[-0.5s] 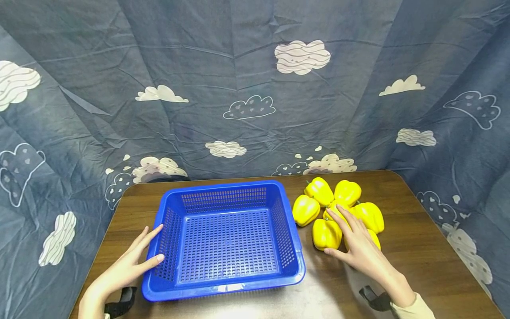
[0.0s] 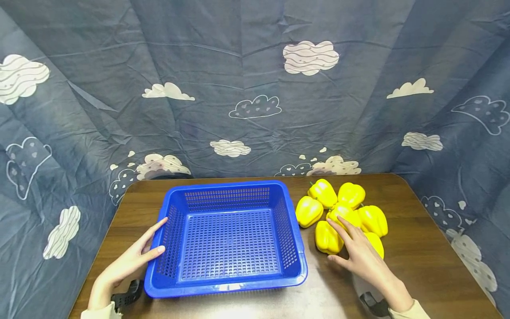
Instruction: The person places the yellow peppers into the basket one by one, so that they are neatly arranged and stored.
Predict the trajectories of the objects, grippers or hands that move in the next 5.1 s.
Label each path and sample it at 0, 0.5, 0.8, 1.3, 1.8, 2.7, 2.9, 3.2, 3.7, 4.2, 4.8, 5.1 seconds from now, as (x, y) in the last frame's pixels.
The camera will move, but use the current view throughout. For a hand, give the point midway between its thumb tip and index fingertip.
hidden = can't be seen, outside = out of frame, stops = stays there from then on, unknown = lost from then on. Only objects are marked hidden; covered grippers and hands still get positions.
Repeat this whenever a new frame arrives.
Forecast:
yellow bell pepper: (329, 237) (329, 237) (328, 237) (329, 236) (328, 232) (316, 219) (308, 217) (294, 216) (269, 216) (242, 214) (212, 212) (200, 211)
right hand: (334, 238) (335, 236) (335, 236) (335, 236) (336, 232) (325, 219) (317, 216) (303, 216) (278, 215) (251, 213) (220, 211) (208, 208)

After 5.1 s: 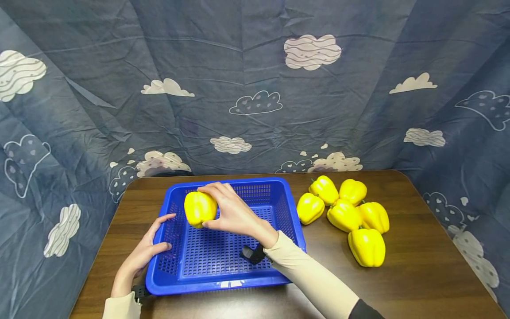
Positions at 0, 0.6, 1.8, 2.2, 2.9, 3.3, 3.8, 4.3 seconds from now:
yellow bell pepper: (201, 209) (193, 208) (193, 216) stops
right hand: (209, 206) (201, 205) (200, 212) (200, 212) (200, 212) (202, 206) (212, 199) (233, 192)

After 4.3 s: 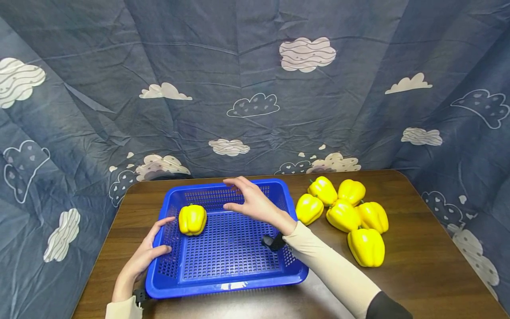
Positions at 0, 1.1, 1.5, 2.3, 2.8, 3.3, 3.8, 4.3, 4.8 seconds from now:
right hand: (231, 194) (278, 198) (298, 202) (339, 217) (357, 225) (373, 232) (378, 240) (375, 244) (372, 245)

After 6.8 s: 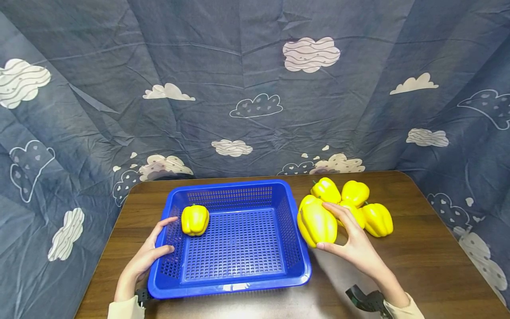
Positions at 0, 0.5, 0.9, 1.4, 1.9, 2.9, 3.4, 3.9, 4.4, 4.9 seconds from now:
yellow bell pepper: (317, 224) (299, 221) (286, 218) (269, 215) (251, 215) (224, 212) (218, 208) (217, 207) (218, 210) (218, 214)
right hand: (326, 224) (307, 218) (294, 215) (276, 214) (257, 214) (231, 210) (225, 208) (223, 206) (225, 209) (224, 213)

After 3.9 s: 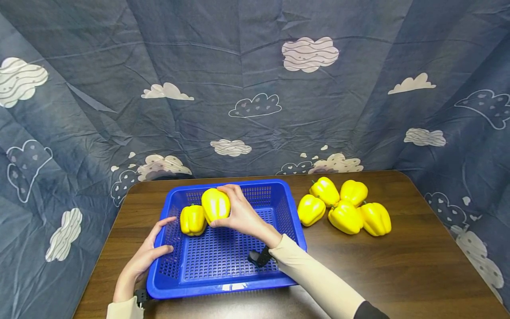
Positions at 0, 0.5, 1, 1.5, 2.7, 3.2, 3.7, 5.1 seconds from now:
yellow bell pepper: (216, 206) (217, 209) (217, 213) (218, 220) stops
right hand: (222, 206) (224, 209) (223, 213) (225, 218) (232, 204) (241, 199) (260, 193) (312, 192)

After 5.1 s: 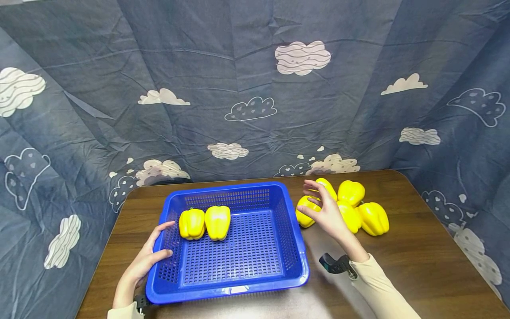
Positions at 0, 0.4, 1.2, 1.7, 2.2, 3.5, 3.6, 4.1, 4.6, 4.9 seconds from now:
yellow bell pepper: (308, 211) (308, 211) (308, 211) (309, 210) (310, 210) (314, 204) (314, 201) (310, 195) (302, 193) (296, 192)
right hand: (309, 193) (317, 198) (318, 207) (317, 209) (316, 209) (324, 204) (324, 201) (321, 195) (313, 193) (308, 193)

